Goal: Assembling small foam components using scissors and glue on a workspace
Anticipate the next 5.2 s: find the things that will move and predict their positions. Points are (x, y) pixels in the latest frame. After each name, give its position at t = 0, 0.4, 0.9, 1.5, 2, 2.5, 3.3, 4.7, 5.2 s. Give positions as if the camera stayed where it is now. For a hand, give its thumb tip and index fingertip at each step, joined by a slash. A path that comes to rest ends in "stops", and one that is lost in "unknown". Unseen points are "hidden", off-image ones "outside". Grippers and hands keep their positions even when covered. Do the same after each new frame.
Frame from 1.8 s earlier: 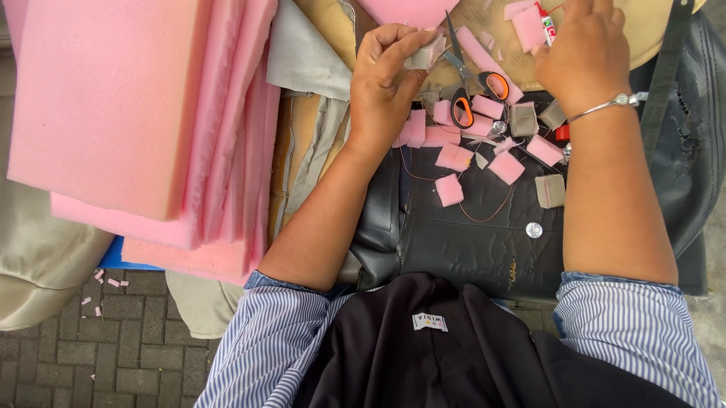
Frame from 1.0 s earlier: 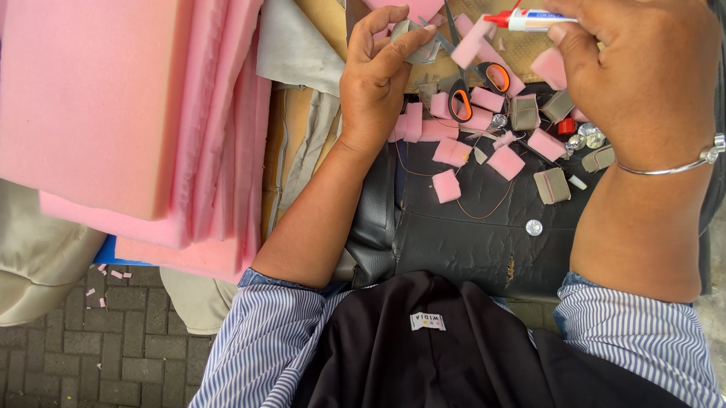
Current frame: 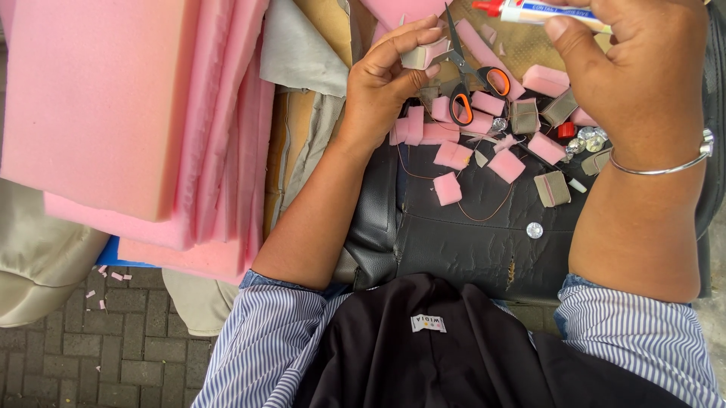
grey fabric-covered foam piece: (425, 54) (427, 51) (422, 48) (417, 48) (413, 44) (413, 46) (422, 45) (434, 52) (433, 46)
white glue tube with red nozzle: (542, 12) (494, 57) (474, 65) (471, 56) (467, 52) (473, 54) outside (543, 26) (543, 26)
left hand: (437, 68)/(438, 37) (409, 74)/(438, 37) (405, 72)/(432, 30) (409, 71)/(424, 28) (411, 66)/(415, 20) (410, 68)/(417, 25) (432, 62)/(427, 23) (445, 70)/(442, 29) (441, 66)/(428, 24)
right hand: (557, 22)/outside (512, 52)/(504, 39) (500, 63)/(489, 48) (500, 58)/(488, 42) (493, 50)/(484, 37) (506, 56)/(486, 40) outside (449, 42)/(454, 39) (452, 46)/(451, 24)

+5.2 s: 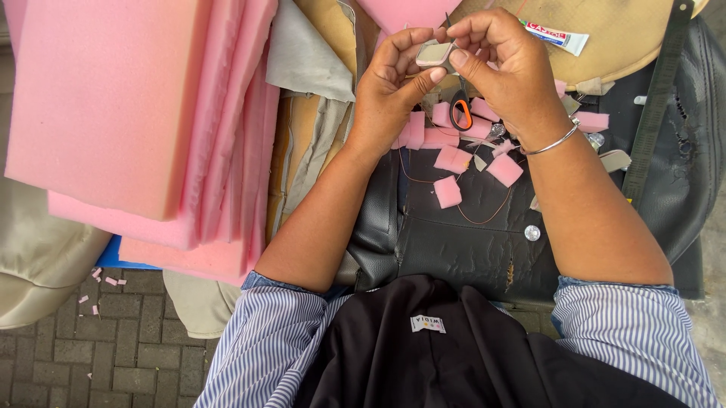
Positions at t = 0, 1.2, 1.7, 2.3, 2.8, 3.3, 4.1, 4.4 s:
grey fabric-covered foam piece: (434, 54) (438, 52) (413, 35) (399, 29) (401, 39) (413, 46) stops
black and orange scissors: (462, 85) (462, 85) (462, 85) (457, 72) (416, 64) (428, 64) stops
left hand: (441, 74)/(429, 34) (428, 57)/(427, 43) (411, 47)/(393, 12) (409, 44)/(390, 13) (388, 38)/(389, 20) (401, 45)/(404, 25) (426, 61)/(406, 31) (426, 63)/(402, 25)
right hand: (453, 54)/(451, 34) (445, 70)/(450, 8) (489, 75)/(500, 53) (488, 89)/(476, 75) (451, 89)/(448, 65) (444, 93)/(445, 64) stops

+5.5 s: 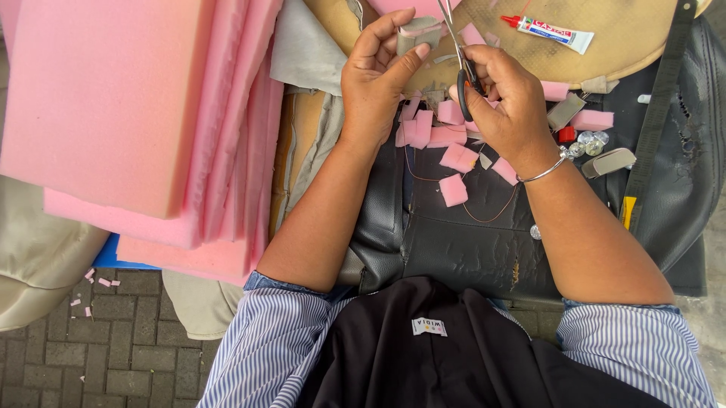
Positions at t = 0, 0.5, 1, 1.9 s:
left hand: (426, 50)/(410, 15) (409, 35)/(403, 6) (409, 36)/(407, 9) (415, 40)/(411, 11)

